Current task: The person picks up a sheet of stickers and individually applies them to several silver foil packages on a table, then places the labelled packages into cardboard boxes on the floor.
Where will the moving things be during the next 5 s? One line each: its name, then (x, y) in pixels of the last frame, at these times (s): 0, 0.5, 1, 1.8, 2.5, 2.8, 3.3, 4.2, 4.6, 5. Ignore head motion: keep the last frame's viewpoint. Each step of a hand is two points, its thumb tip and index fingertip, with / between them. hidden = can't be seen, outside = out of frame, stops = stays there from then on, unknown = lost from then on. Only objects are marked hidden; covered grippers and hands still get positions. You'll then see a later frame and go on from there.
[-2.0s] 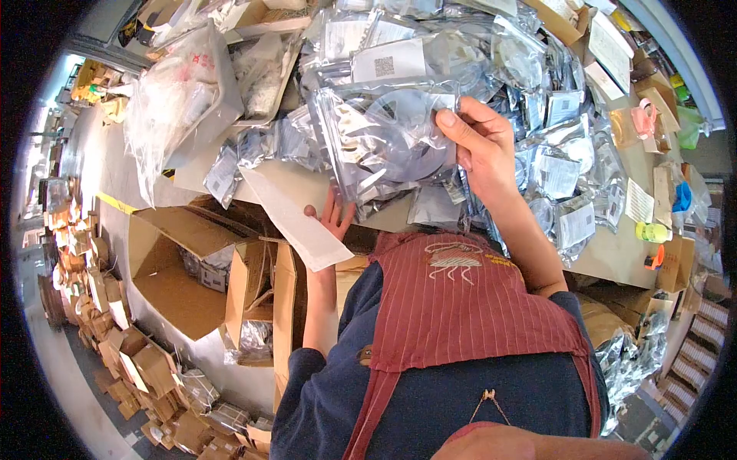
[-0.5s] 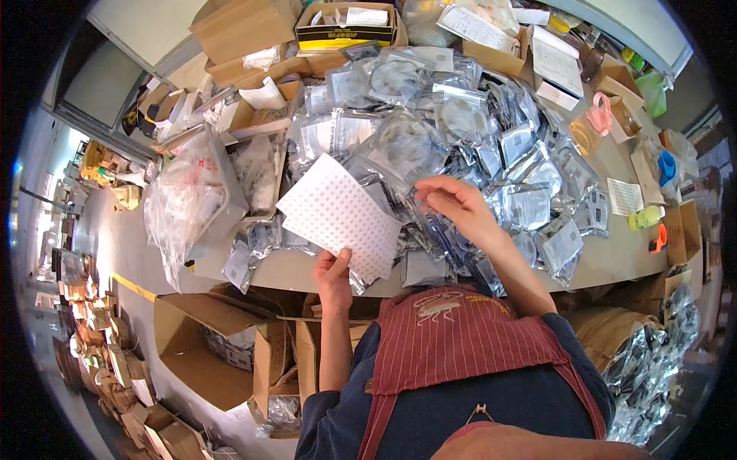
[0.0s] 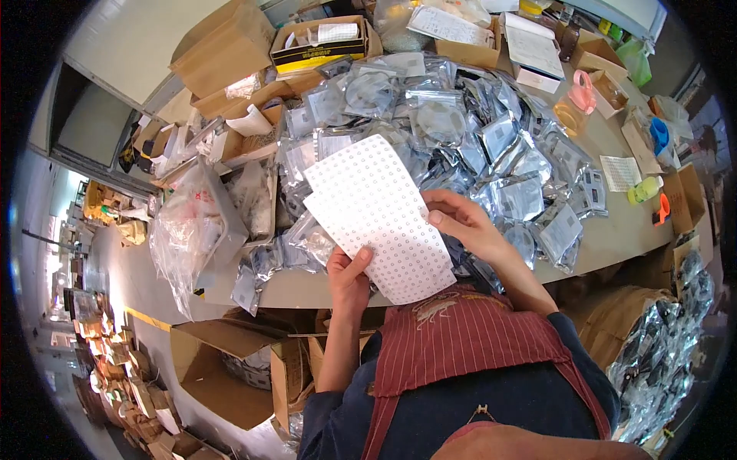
white sticker sheets: (382, 219) (421, 201) (435, 205) (444, 199) (453, 174) (461, 173) (463, 203) (468, 204) (464, 203) (461, 201)
small silver foil package: (558, 232) (558, 232) (558, 232) (558, 232) (558, 232) (558, 232) (558, 232) (558, 232) (545, 240) (574, 207)
left hand: (367, 249)/(363, 233) (396, 225)/(390, 206) (389, 224)/(357, 181) (415, 236)/(415, 224) (440, 224)/(444, 210) (443, 224)/(448, 213) (443, 227)/(445, 219) (451, 228)/(453, 219) (442, 229)/(443, 223) (436, 224)/(438, 215)
right hand: (432, 217)/(418, 199) (466, 206)/(466, 201) (491, 192)/(493, 172) (486, 195)/(491, 171) (460, 223)/(466, 211) (474, 222)/(478, 216) (537, 217)/(540, 214) (558, 232)/(558, 229) (546, 236)/(547, 235) (599, 196)/(593, 194)

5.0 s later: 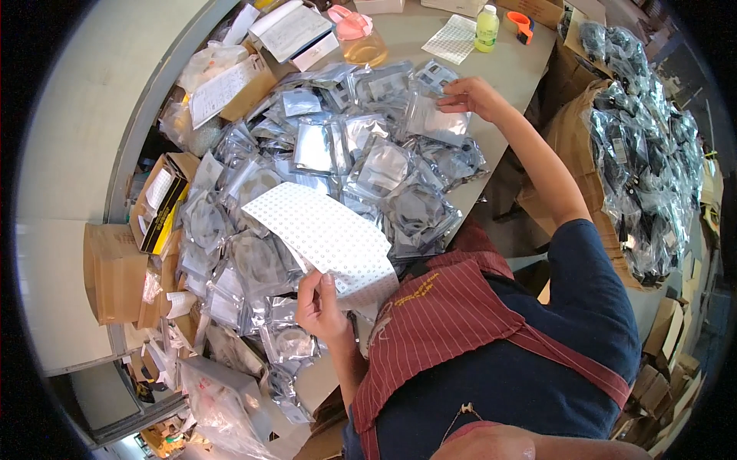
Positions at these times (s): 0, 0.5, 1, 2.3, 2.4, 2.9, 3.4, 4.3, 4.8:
white sticker sheets: (326, 239) (325, 236) (331, 236) (341, 248) (338, 247) (339, 246) (341, 245) (350, 240) (342, 242)
small silver foil package: (438, 116) (450, 135) (453, 142) (475, 126) (475, 126) (475, 126) hidden hidden hidden
silver foil package with coiled cable: (455, 163) (455, 163) (455, 163) (447, 167) (449, 166) (441, 134) (443, 154) (440, 157) (441, 161)
left hand: (326, 277)/(321, 269) (331, 278)/(327, 270) (331, 276)/(330, 269) (325, 282)/(323, 270) (322, 282)/(321, 273) (323, 280)/(323, 270) (327, 281)/(325, 272) (334, 275)/(329, 262) (349, 272)/(345, 263)
right hand: (447, 85)/(443, 87) (468, 116)/(465, 110) (474, 128)/(471, 122) (432, 141)/(423, 133) (431, 139)/(422, 131) (457, 66)/(454, 74) (456, 128)/(459, 124) (462, 152)/(457, 146) (373, 251)/(362, 238)

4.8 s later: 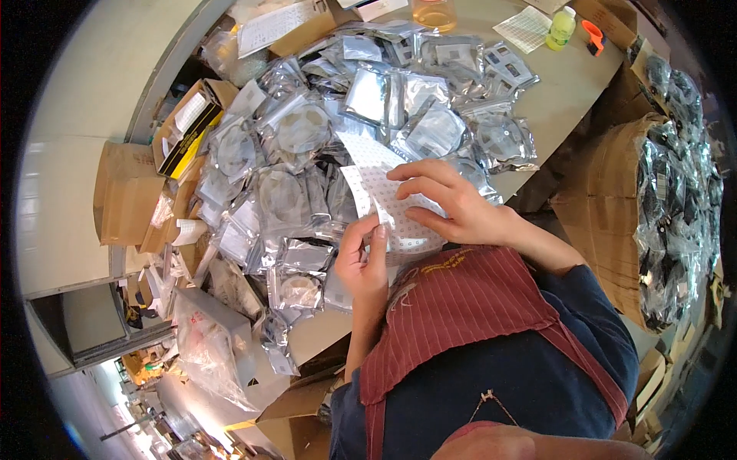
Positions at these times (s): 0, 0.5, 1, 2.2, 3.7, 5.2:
white sticker sheets: (382, 195) (404, 212) (410, 219) (405, 204) (356, 215) (285, 263)
silver foil package with coiled cable: (502, 138) (502, 138) (502, 138) (502, 138) (505, 151) outside
left hand: (382, 229)/(379, 218) (392, 238)/(388, 229) (389, 236)/(382, 230) (384, 234)/(384, 225) (353, 249)/(344, 244) (310, 288)/(301, 285)
right hand: (415, 211)/(408, 195) (375, 170)/(365, 158) (374, 173)/(365, 166) (406, 158)/(400, 153) (518, 121)/(500, 104) (339, 435)/(324, 435)

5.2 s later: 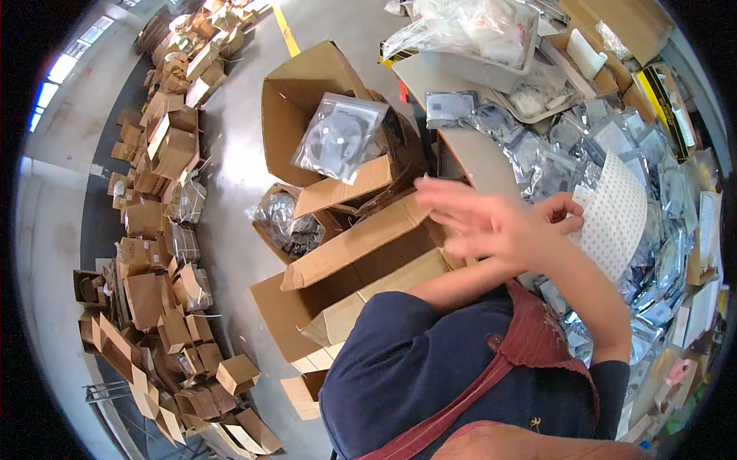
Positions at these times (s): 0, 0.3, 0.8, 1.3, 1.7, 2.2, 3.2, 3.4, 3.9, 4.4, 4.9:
white sticker sheets: (613, 216) (619, 229) (627, 264) (624, 267) (634, 275) (623, 270) (644, 267) stops
silver foil package with coiled cable: (337, 138) (351, 158) hidden hidden hidden hidden hidden hidden hidden hidden hidden
left hand: (581, 224)/(581, 211) (593, 236)/(592, 229) (597, 258)/(600, 251) (594, 261)/(600, 255) (602, 270)/(607, 263) (586, 259)/(592, 254) (608, 279)/(614, 274) (607, 281)/(613, 276) (597, 280)/(604, 275) stops
right hand: (453, 241)/(425, 197) (559, 310)/(543, 279) (639, 415)/(643, 403) (604, 450)/(614, 437) outside/(595, 455) (601, 437)/(621, 418) (616, 295)/(627, 295) (614, 294)/(625, 293) (622, 285)/(636, 284) (619, 280)/(635, 278) (619, 279)/(640, 276)

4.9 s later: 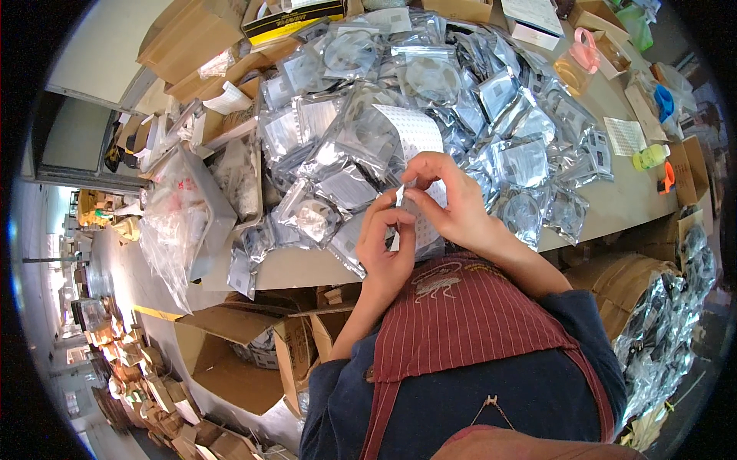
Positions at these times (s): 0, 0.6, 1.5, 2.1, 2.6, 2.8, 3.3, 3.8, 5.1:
white sticker sheets: (415, 140) (416, 138) (380, 174) (385, 178) (386, 172) (384, 174) stops
medium silver foil package: (521, 162) (521, 162) (518, 161) (537, 160) (526, 176) stops
left hand: (406, 219)/(407, 216) (408, 219)/(408, 215) (340, 217)/(326, 207) (347, 216)/(332, 200) (346, 212)/(331, 193) (344, 215)/(328, 196) stops
right hand: (412, 193)/(415, 165) (412, 193)/(417, 167) (523, 175)/(565, 148) (553, 198)/(568, 163) (549, 188)/(559, 162) (550, 185)/(552, 158) (543, 186)/(545, 158) (535, 184)/(537, 182) (526, 181)/(531, 178)

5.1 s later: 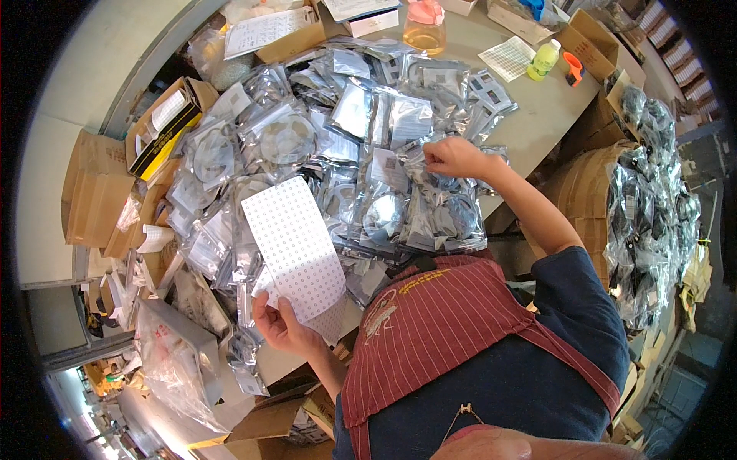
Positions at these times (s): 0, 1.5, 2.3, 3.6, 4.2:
white sticker sheets: (294, 250) (268, 253) (228, 161) stops
medium silver foil package: (424, 167) (432, 162) (432, 162) (429, 162) (438, 165)
left hand: (282, 302)/(265, 295) (230, 295)/(191, 288) (193, 176)/(183, 171) (377, 288)/(384, 272) (382, 295)/(381, 277)
right hand: (431, 167)/(435, 160) (443, 202)/(464, 168) (443, 197)/(463, 167) (446, 186)/(466, 172) (473, 176)/(474, 169)

